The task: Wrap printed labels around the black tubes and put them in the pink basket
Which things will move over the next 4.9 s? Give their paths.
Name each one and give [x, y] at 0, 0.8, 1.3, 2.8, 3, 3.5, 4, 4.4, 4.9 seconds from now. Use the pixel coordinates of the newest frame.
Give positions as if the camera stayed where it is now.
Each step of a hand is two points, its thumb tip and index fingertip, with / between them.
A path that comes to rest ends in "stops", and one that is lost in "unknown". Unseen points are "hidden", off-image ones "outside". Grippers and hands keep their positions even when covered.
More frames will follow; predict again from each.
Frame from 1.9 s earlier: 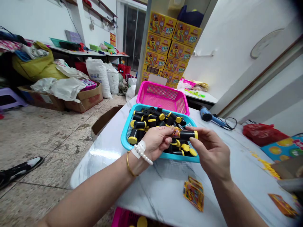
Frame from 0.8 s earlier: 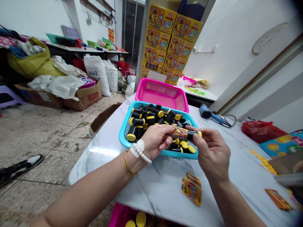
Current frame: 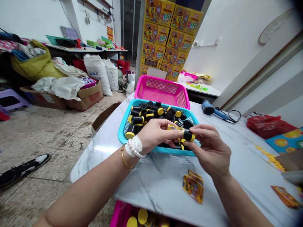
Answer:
black tube with yellow cap: [187, 135] [182, 134] [181, 134] [185, 141] [186, 142] [188, 200] hidden hidden hidden
yellow printed label sleeve: [176, 130] [176, 131] [178, 133] [184, 140] [184, 141] [187, 197] hidden hidden hidden
left hand: [185, 134]/[182, 132] [188, 133]/[181, 133] [190, 135]/[187, 133] [191, 130]/[180, 146] [195, 132]/[183, 146] [185, 120]/[176, 133] [178, 121]/[174, 131] [187, 128]/[178, 138] [193, 133]/[183, 145]
right hand: [187, 143]/[193, 132] [186, 142]/[189, 130] [187, 142]/[188, 136] [188, 144]/[185, 133] [192, 146]/[191, 139] [197, 212]/[195, 209] [185, 132]/[184, 132] [196, 181]/[193, 177] [199, 181]/[199, 183]

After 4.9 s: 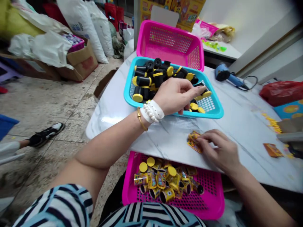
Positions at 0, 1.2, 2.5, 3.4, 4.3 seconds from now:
black tube with yellow cap: hidden hidden [202, 82] [204, 82] [191, 89]
yellow printed label sleeve: [195, 139] [202, 96] [187, 86] [188, 84] [187, 87]
left hand: [210, 89]/[194, 104] [204, 89]/[201, 96] [185, 82]/[187, 85] [188, 80]/[187, 83] [207, 88]/[196, 89]
right hand: [201, 138]/[200, 139] [208, 91]/[200, 108] [194, 84]/[190, 78] [201, 88]/[206, 78] [195, 99]/[201, 81]

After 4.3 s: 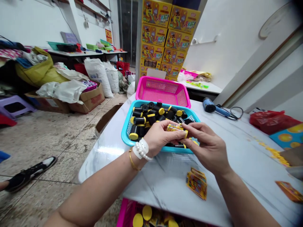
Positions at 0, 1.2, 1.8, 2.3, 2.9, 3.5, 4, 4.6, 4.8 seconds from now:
black tube with yellow cap: [179, 131] [181, 130] [187, 140] [187, 140] outside hidden hidden hidden hidden
yellow printed label sleeve: [176, 129] [179, 129] [185, 140] [185, 139] [192, 224] hidden hidden hidden hidden
yellow printed label sleeve: hidden hidden hidden hidden hidden [196, 176] [187, 135] [189, 131] [188, 130]
left hand: [190, 133]/[183, 130] [190, 133]/[186, 129] [192, 127]/[183, 142] [195, 128]/[183, 145] [198, 129]/[186, 144] [204, 143]/[191, 151] [192, 133]/[186, 138] [188, 128]/[186, 134] [189, 132]/[186, 133]
right hand: [185, 139]/[185, 125] [185, 135]/[184, 128] [190, 142]/[188, 133] [192, 144]/[195, 140] outside [201, 174]/[199, 171] [188, 135]/[190, 125] [194, 128]/[192, 139] [189, 132]/[187, 141]

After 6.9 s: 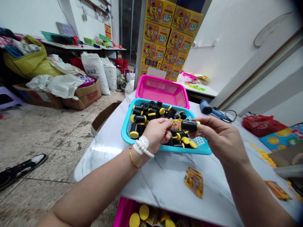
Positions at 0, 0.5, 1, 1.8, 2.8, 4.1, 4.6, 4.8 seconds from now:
black tube with yellow cap: [190, 126] [188, 128] [198, 134] [192, 132] [190, 132] [186, 145] [199, 221] outside
yellow printed label sleeve: [176, 125] [176, 125] [186, 130] [181, 132] [182, 132] [184, 145] [194, 181] [198, 198]
left hand: [172, 120]/[172, 126] [173, 118]/[174, 123] [180, 121]/[177, 120] [194, 132]/[188, 132] [195, 138]/[192, 127] [200, 131]/[183, 144] [198, 128]/[184, 133] [199, 132]/[186, 136]
right hand: [195, 124]/[193, 122] [192, 133]/[192, 124] [199, 140]/[202, 131] [194, 139]/[196, 134] [192, 136]/[191, 132] [189, 148]/[190, 145] [207, 218]/[196, 220] [195, 180]/[189, 182]

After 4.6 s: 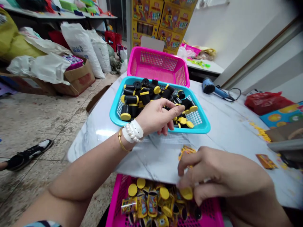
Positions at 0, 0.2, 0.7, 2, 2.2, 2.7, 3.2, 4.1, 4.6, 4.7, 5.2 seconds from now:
black tube with yellow cap: [187, 191] [189, 195] [194, 204] stops
yellow printed label sleeve: [184, 158] [188, 172] [197, 209] stops
black tube with yellow cap: hidden hidden hidden hidden hidden hidden [192, 103] [187, 111] [191, 110] [191, 110] [176, 112]
yellow printed label sleeve: hidden hidden [185, 154] [183, 113] [184, 114] [181, 115] [174, 105] [174, 107] [181, 109] [182, 109] [172, 112]
left hand: [192, 105]/[177, 112] [193, 110]/[179, 115] [188, 112]/[179, 119] [181, 109]/[182, 112] [179, 105]/[178, 113] [187, 115]/[183, 119] [173, 100]/[175, 102] [174, 99]/[173, 105] [177, 101]/[177, 104] [178, 101]/[174, 102] [188, 114]/[182, 114]
right hand: [193, 191]/[183, 193] [186, 158]/[180, 160] [186, 155]/[183, 154] [189, 109]/[186, 121] [193, 110]/[188, 122] [187, 115]/[183, 126] [191, 106]/[190, 101] [188, 111]/[188, 107] [189, 113]/[196, 106] [188, 114]/[196, 107] [180, 121]/[184, 110]

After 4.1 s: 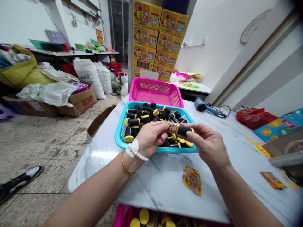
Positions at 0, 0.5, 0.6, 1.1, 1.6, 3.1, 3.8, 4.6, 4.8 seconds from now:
black tube with yellow cap: [185, 131] [188, 131] [188, 131] [176, 133] [179, 136] [180, 143] [181, 141] outside outside
yellow printed label sleeve: [173, 129] [179, 130] [180, 130] [172, 133] [176, 135] [179, 141] [179, 140] [190, 225] outside
left hand: [173, 122]/[173, 127] [176, 124]/[175, 126] [176, 124]/[173, 124] [186, 135]/[181, 135] [184, 138]/[181, 135] [191, 129]/[176, 143] [186, 127]/[175, 141] [185, 123]/[176, 136] [191, 131]/[178, 140]
right hand: [186, 132]/[186, 128] [187, 134]/[192, 128] [186, 135]/[192, 128] [180, 141]/[183, 131] [181, 144]/[186, 136] [184, 148]/[187, 144] [185, 147]/[188, 142] outside [198, 199]/[192, 195]

